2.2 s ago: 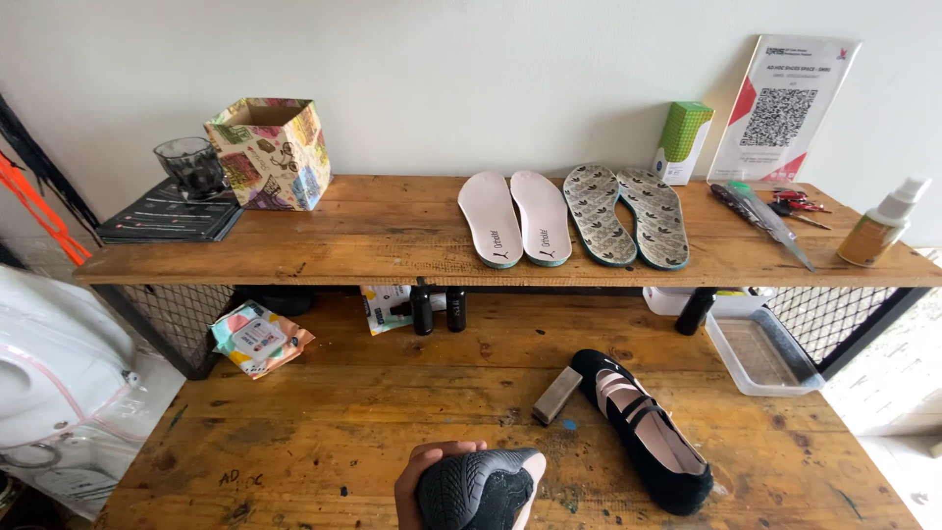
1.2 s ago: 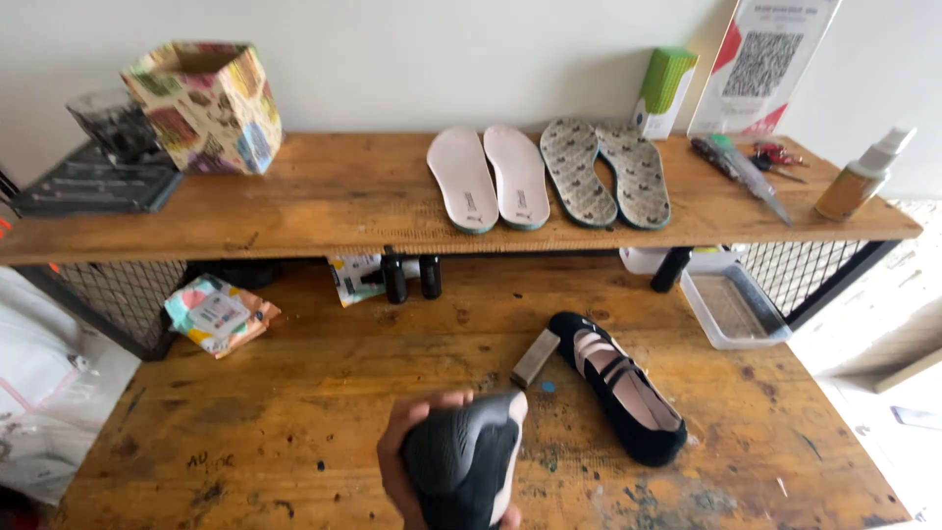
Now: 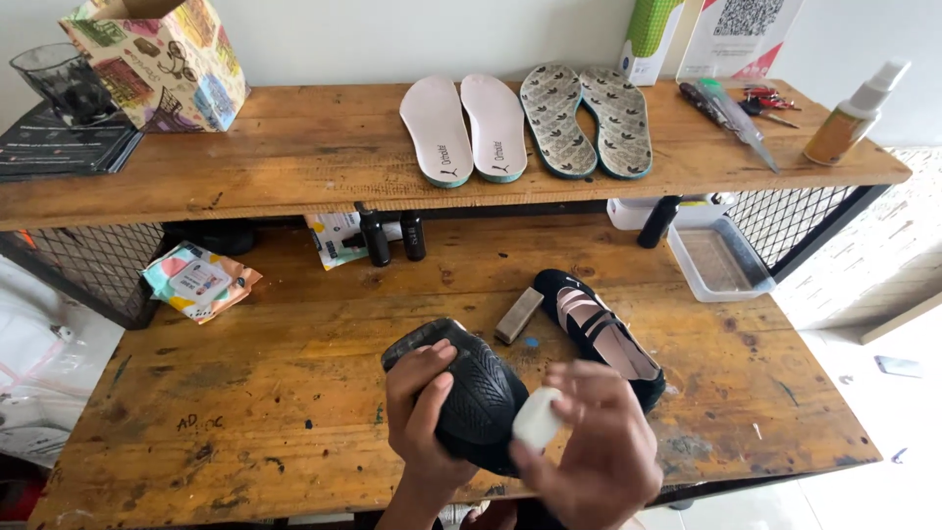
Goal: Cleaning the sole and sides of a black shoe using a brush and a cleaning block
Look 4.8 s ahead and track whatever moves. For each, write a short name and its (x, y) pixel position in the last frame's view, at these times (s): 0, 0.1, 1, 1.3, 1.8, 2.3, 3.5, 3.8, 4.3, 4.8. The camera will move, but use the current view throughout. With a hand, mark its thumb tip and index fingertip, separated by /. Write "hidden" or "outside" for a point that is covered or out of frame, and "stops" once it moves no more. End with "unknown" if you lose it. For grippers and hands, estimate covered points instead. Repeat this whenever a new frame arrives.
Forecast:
white cleaning block: (537, 418) (513, 465) (532, 422) (513, 414) (512, 419) (521, 426) (561, 432) (537, 463) (516, 483) (523, 464)
left hand: (477, 429)/(446, 380) (468, 421)/(444, 381) (474, 428)/(444, 384) (482, 402)/(445, 367) (485, 401)/(442, 368) (474, 412)/(444, 379) (523, 413)/(424, 364) (512, 405)/(410, 374) (446, 399)/(407, 381) (440, 403)/(417, 376)
right hand: (519, 431)/(551, 416) (519, 423)/(539, 441) (519, 447)/(545, 422) (493, 443)/(527, 405) (498, 443)/(530, 405) (504, 439)/(537, 408) (554, 455)/(573, 418) (528, 500)/(559, 452) (509, 471)/(541, 454) (506, 496)/(537, 455)

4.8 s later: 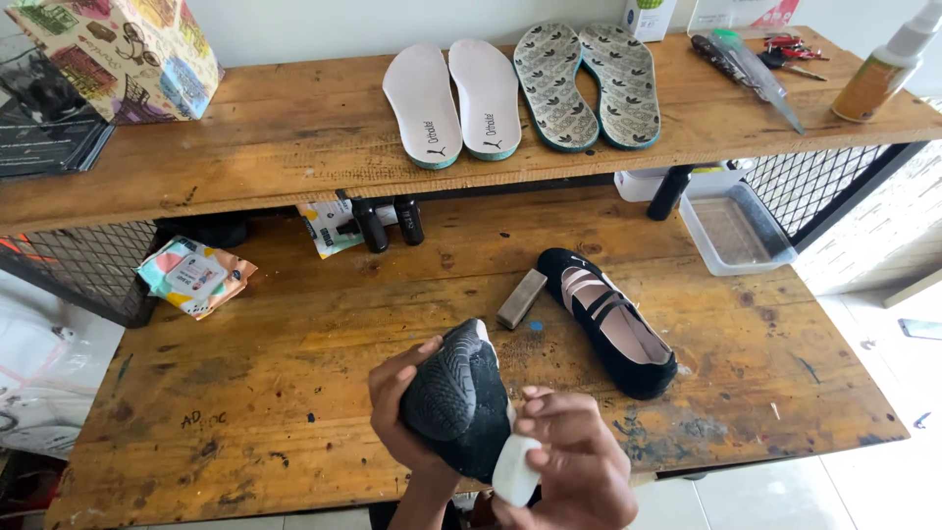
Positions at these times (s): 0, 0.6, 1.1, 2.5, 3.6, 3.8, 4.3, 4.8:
black shoe with pink side stripe: (458, 400) (464, 412) (466, 414) (458, 417) (453, 423) (454, 426) (458, 405) (460, 398)
white cleaning block: (517, 470) (529, 434) (509, 457) (494, 443) (502, 419) (504, 399) (511, 412) (515, 433)
left hand: (430, 403)/(405, 376) (418, 393)/(438, 374) (421, 410)/(451, 385) (419, 405)/(440, 384) (414, 420)/(414, 400) (426, 432)/(416, 400) (451, 438)/(430, 384) (462, 424)/(432, 384)
right hand: (498, 506)/(532, 459) (516, 472)/(538, 419) (502, 493)/(516, 436) (485, 465)/(504, 423) (487, 446)/(506, 405) (499, 439)/(522, 401) (495, 442)/(519, 413) (487, 470)/(520, 433)

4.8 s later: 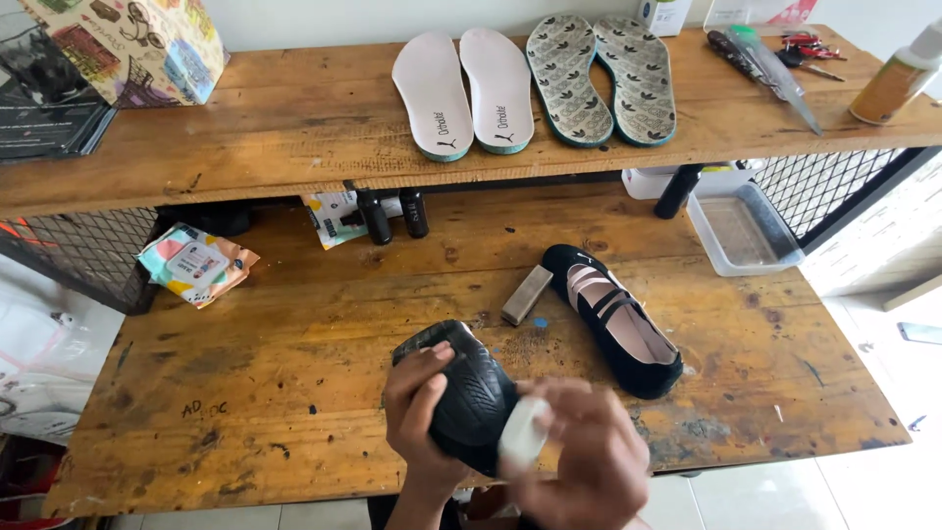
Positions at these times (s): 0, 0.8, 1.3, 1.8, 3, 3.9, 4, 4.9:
white cleaning block: (524, 431) (506, 462) (526, 460) (513, 493) (534, 462) (541, 410) (545, 426) (522, 437)
left hand: (468, 421)/(439, 379) (468, 403)/(427, 374) (466, 401)/(415, 364) (448, 403)/(410, 371) (406, 394)/(412, 375) (417, 397)/(405, 381) (478, 400)/(407, 372) (445, 406)/(439, 378)
right hand: (494, 469)/(529, 431) (497, 459)/(525, 438) (515, 482)/(545, 437) (523, 465)/(533, 455) (503, 483)/(543, 462) (528, 441)/(556, 408) (532, 452)/(559, 412) (521, 467)/(531, 425)

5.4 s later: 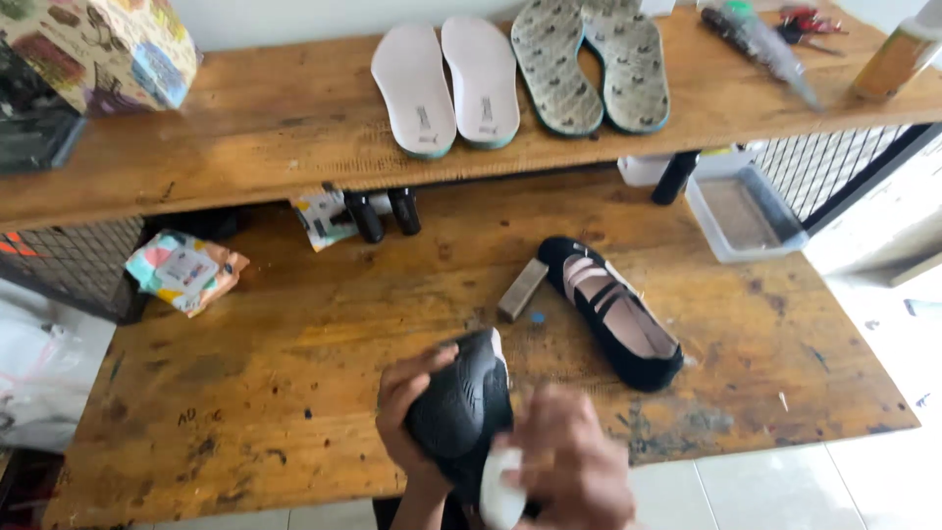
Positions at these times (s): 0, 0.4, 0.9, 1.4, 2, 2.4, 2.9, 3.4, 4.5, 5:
black shoe with pink side stripe: (461, 412) (449, 427) (415, 380) (422, 385) (435, 388) (454, 398) (475, 421) stops
white cleaning block: (502, 486) (546, 369) (541, 397) (542, 389) stops
wooden shoe brush: (523, 289) (523, 289) (523, 289) (523, 289) (511, 289) (505, 293) (493, 347) (511, 301) (483, 425) (539, 379)
left hand: (432, 424)/(425, 380) (480, 444)/(405, 382) (398, 404)/(403, 306) (347, 375)/(420, 285) (377, 315)/(460, 289) (417, 314)/(481, 325) (452, 330)/(480, 361) (454, 337)/(478, 373) (459, 345)/(473, 371) (451, 352)/(475, 382)
right hand: (531, 506)/(510, 469) (539, 387)/(556, 356) (534, 406)/(524, 377) (536, 403)/(535, 372) (507, 324)/(507, 284) (507, 331)/(503, 274) (521, 353)/(499, 315) (506, 360)/(506, 294) (501, 486)/(482, 416) (561, 447)/(536, 353)

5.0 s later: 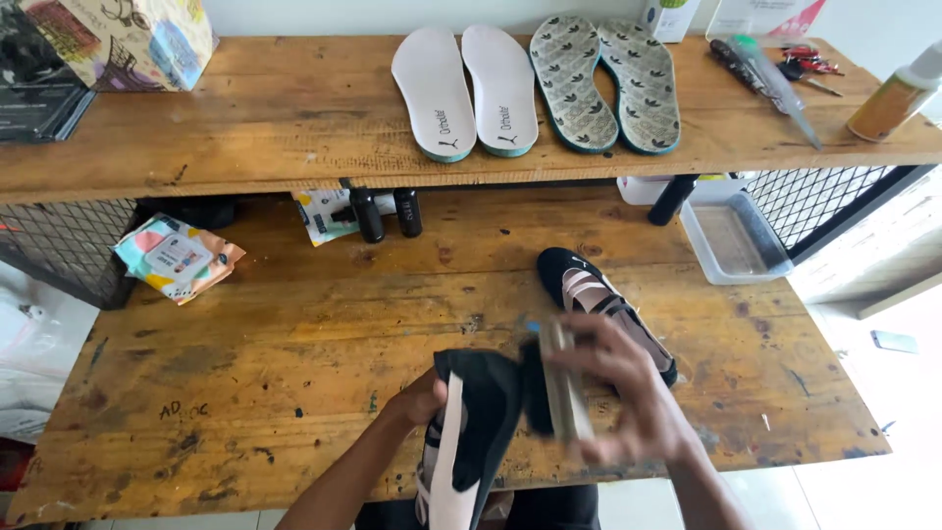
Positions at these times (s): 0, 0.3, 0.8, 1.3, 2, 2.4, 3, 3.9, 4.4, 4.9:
black shoe with pink side stripe: (469, 434) (465, 457) (446, 497) (478, 518) (474, 506) (458, 463) (460, 416) (453, 382) (453, 396) (444, 397)
wooden shoe brush: (559, 387) (554, 469) (520, 472) (507, 414) (524, 396) (538, 341) (589, 448) (543, 434) (537, 298) (518, 351)
left hand: (447, 357)/(468, 388) (459, 379)/(490, 396) (471, 441)/(539, 427) (473, 493)/(522, 468) (467, 476)/(516, 459) (408, 477)/(517, 429) (467, 397)/(462, 339) (465, 384)/(466, 354) (447, 395)/(441, 355) (430, 389)/(414, 346)
right hand: (568, 455)/(543, 362) outside/(507, 463) (567, 525)/(495, 458) (525, 464)/(483, 391) (522, 452)/(490, 372) (537, 362)/(522, 318) (607, 508)/(570, 430) (539, 496)/(521, 384) (511, 328)/(529, 275) (501, 383)/(513, 328)

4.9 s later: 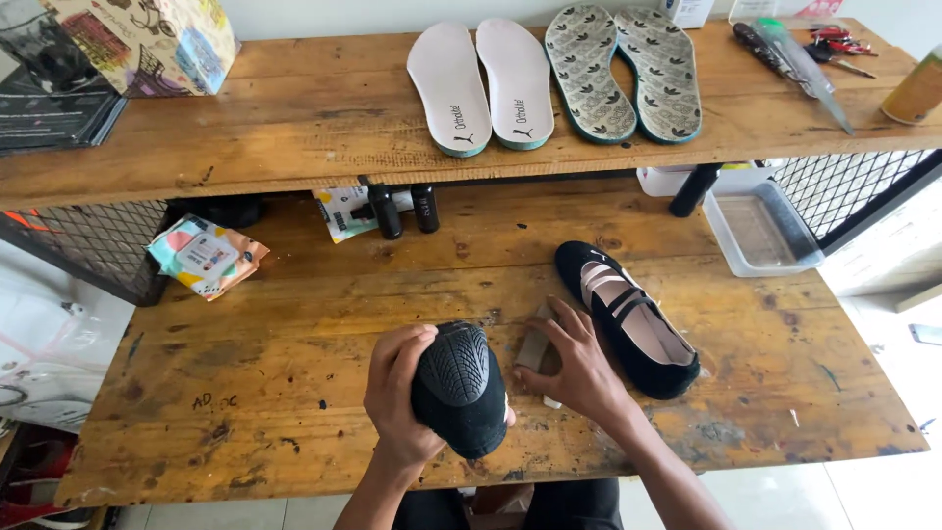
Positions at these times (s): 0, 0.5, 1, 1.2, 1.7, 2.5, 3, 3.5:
black shoe with pink side stripe: (459, 389) (466, 393) (461, 405) (457, 414) (452, 423) (443, 435) (452, 443) (456, 438)
left hand: (445, 381)/(429, 338) (460, 402)/(432, 364) (442, 454)/(422, 389) (424, 430)/(416, 392) (397, 433)/(402, 397) (424, 502)/(385, 382) (399, 418)/(411, 390) (405, 416)/(409, 392)
right hand: (517, 376)/(529, 321) (506, 501)/(524, 414) (479, 511)/(492, 471) (500, 501)/(491, 474) (469, 494)/(465, 487) (498, 525)/(492, 429) outside/(467, 456) (475, 521)/(479, 462)

